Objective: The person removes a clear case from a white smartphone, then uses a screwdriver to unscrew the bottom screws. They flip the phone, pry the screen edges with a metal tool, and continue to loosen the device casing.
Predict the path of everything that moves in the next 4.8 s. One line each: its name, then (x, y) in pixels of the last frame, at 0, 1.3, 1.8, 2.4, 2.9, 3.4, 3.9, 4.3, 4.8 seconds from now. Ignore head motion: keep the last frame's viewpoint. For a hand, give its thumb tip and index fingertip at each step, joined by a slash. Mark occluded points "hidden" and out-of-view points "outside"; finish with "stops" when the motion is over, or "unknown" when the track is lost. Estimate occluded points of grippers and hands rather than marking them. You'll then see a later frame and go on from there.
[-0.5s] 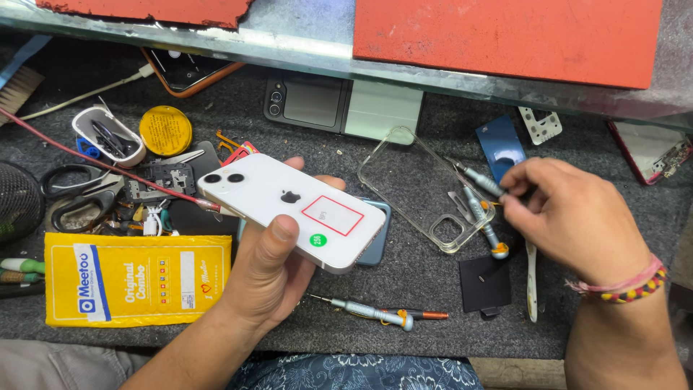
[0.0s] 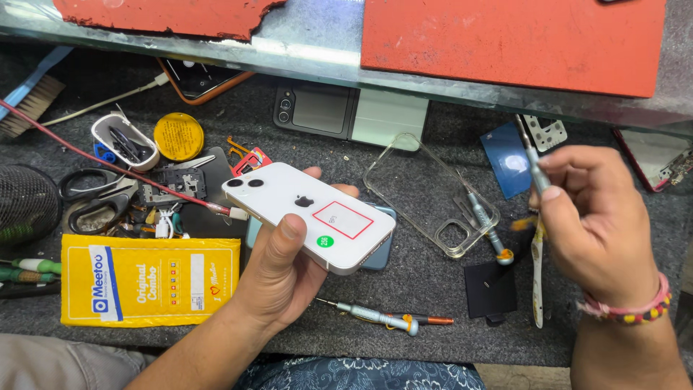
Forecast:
white iPhone: (309, 216) (318, 209) (319, 209) (320, 208) (321, 210) (318, 211) (323, 211) (317, 209) (322, 214)
silver-blue precision screwdriver: (539, 179) (453, 261) (459, 254) (453, 258) (456, 254) (461, 261) (452, 270) (457, 269) (457, 251)
left hand: (291, 221)/(317, 174) (310, 229)/(316, 172) unknown
right hand: (536, 196)/(540, 167) (468, 280)/(470, 257) (473, 264)/(479, 247) (467, 269)/(470, 251) (471, 264)/(476, 246) (476, 267)/(484, 250) (466, 279)/(467, 258) (464, 291)/(463, 270) (464, 264)/(463, 243)

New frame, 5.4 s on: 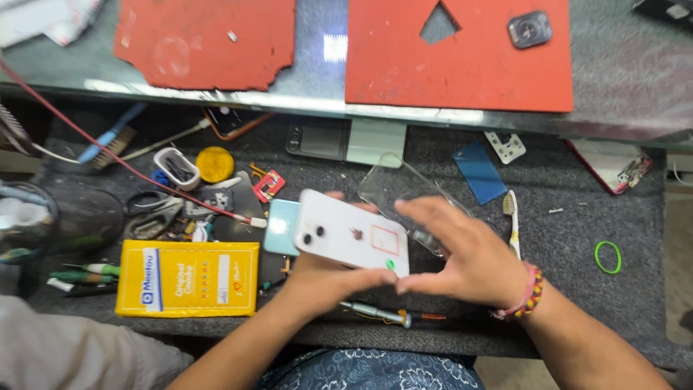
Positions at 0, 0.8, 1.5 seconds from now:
white iPhone: (353, 236) (420, 226) (412, 226)
left hand: (387, 277)/(343, 196) (351, 298)/(340, 246) (344, 297)/(341, 243)
right hand: (404, 284)/(402, 206) (431, 260)/(442, 195) (454, 314)/(445, 286)

